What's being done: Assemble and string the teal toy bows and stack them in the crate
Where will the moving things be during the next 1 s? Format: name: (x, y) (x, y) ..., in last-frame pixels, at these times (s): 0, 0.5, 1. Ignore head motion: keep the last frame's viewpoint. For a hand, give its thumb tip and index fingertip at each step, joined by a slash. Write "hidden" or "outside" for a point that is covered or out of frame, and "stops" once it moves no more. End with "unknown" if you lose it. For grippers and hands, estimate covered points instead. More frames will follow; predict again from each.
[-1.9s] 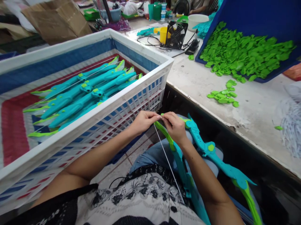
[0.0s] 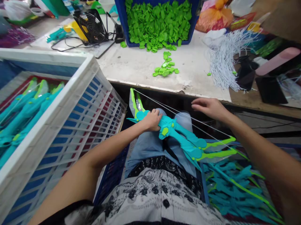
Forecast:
teal toy bow with green tips: (168, 124) (170, 125) outside
teal toy bow with green tips: (164, 130) (169, 132) outside
white bowstring: (183, 122) (177, 113) outside
left hand: (160, 126)/(163, 115) (163, 119)/(166, 118) outside

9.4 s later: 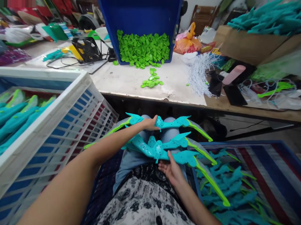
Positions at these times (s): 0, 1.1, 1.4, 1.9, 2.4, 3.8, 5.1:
teal toy bow with green tips: (159, 123) (159, 119) (161, 119) (159, 119) (161, 120) (163, 121) (168, 123)
teal toy bow with green tips: (159, 151) (153, 158) stops
small green plastic cap: hidden (169, 92) (169, 91) (160, 117) (162, 119) (169, 92) hidden
left hand: (160, 130)/(157, 115) (161, 128)/(158, 114) (159, 122)/(160, 113) (161, 113)/(162, 115) (163, 116)/(161, 115) (165, 118)/(163, 121) (168, 119)/(167, 122)
right hand: (166, 151)/(162, 154) (171, 92)/(172, 95) (170, 93)/(169, 93) (160, 120)/(158, 120) (161, 122)/(163, 117) (170, 95)/(169, 95) (154, 149)/(154, 147)

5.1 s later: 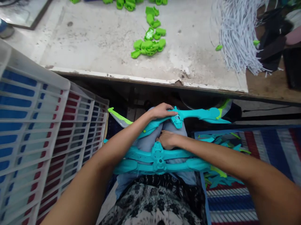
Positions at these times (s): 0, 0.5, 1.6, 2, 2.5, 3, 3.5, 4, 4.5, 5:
teal toy bow with green tips: (177, 117) (178, 121) (180, 120) (180, 120) (182, 122) (182, 121) (180, 121) (176, 119) (169, 112) (168, 121)
small green plastic cap: hidden hidden (203, 77) (209, 71) (179, 121) (179, 121) (173, 115) (167, 110) (162, 105) (158, 115)
left hand: (178, 114)/(175, 114) (178, 116)/(174, 116) (179, 116)/(175, 114) (179, 115)/(174, 115) (180, 111)/(172, 117) (182, 116)/(174, 117) (180, 121)/(174, 113) (172, 123)/(170, 113) (158, 115)/(166, 110) (151, 127)/(161, 124)
right hand: (159, 146)/(159, 145) (157, 144)/(160, 144) (205, 79)/(199, 75) (207, 74)/(205, 68) (179, 126)/(176, 122) (180, 123)/(175, 121) (175, 124)/(177, 107) (216, 104)/(210, 100) unknown

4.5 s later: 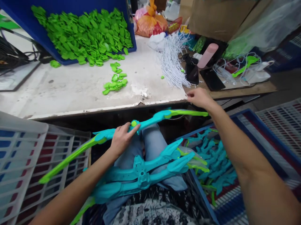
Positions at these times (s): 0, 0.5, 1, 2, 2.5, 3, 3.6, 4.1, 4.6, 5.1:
teal toy bow with green tips: (135, 128) (138, 135) (148, 135) (148, 135) (129, 142) (125, 140) (127, 144) (127, 144) (129, 155) (110, 174)
small green plastic cap: (134, 124) (134, 133) (137, 133) (135, 135) (134, 136) hidden hidden hidden hidden hidden
white bowstring: hidden (209, 110) (195, 115) (182, 134) (153, 152) (128, 157) (126, 151) (127, 149) (124, 163) (109, 177)
left hand: (133, 133)/(140, 126) (130, 145)/(138, 139) (169, 138)/(171, 138) (153, 130)/(150, 133) (103, 160)/(105, 153) (96, 152)/(106, 150) (52, 145)/(60, 142) (58, 139)/(57, 137) (60, 151)/(64, 148) (60, 157)/(63, 152)

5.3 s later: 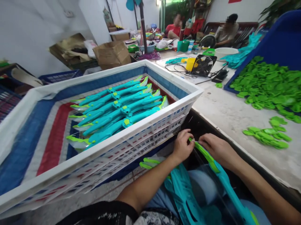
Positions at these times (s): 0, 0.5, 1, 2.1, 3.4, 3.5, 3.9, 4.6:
teal toy bow with green tips: (238, 205) (249, 212) outside outside (288, 157) (267, 135) (127, 123) (141, 121)
teal toy bow with green tips: (194, 211) (194, 211) (194, 211) (194, 211) (194, 211) (194, 211) (209, 216) (229, 198)
small green plastic cap: hidden hidden hidden hidden (294, 165) (269, 140) (130, 119) hidden
white bowstring: (214, 191) (247, 208) outside outside outside outside hidden hidden
left hand: (194, 141)/(196, 139) (203, 131)/(202, 134) (209, 137)/(204, 136) (206, 141)/(205, 143) (240, 149)/(275, 128) (221, 136)/(246, 111) (123, 128)/(124, 119) (220, 218)/(229, 205)
right hand: (203, 138)/(203, 141) (200, 139)/(199, 140) (208, 137)/(207, 138) (208, 144)/(205, 145) outside outside outside/(212, 220) (232, 215)/(235, 197)

